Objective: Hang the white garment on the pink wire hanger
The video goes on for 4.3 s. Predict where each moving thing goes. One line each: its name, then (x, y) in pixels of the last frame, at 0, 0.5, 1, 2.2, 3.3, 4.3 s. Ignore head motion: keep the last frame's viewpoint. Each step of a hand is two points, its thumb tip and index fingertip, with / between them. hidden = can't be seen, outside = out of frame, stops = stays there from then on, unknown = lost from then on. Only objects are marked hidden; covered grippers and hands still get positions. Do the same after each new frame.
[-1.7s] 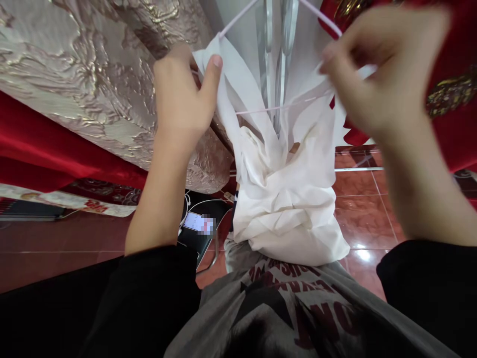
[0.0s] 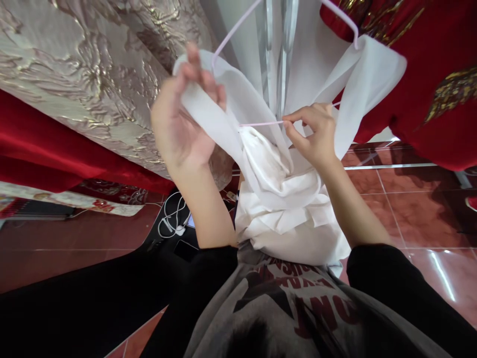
pink wire hanger: (282, 122) (276, 122) (276, 122) (276, 122) (305, 116) (305, 116)
left hand: (193, 70)/(196, 74) (213, 116)/(233, 113) (226, 109)/(240, 128) (229, 116)/(244, 131) (203, 111)/(195, 122) unknown
right hand: (284, 123)/(285, 127) (281, 124)/(277, 124) (333, 126)/(363, 96) (421, 80)/(386, 82) (301, 109)/(302, 123) (298, 112)/(301, 120)

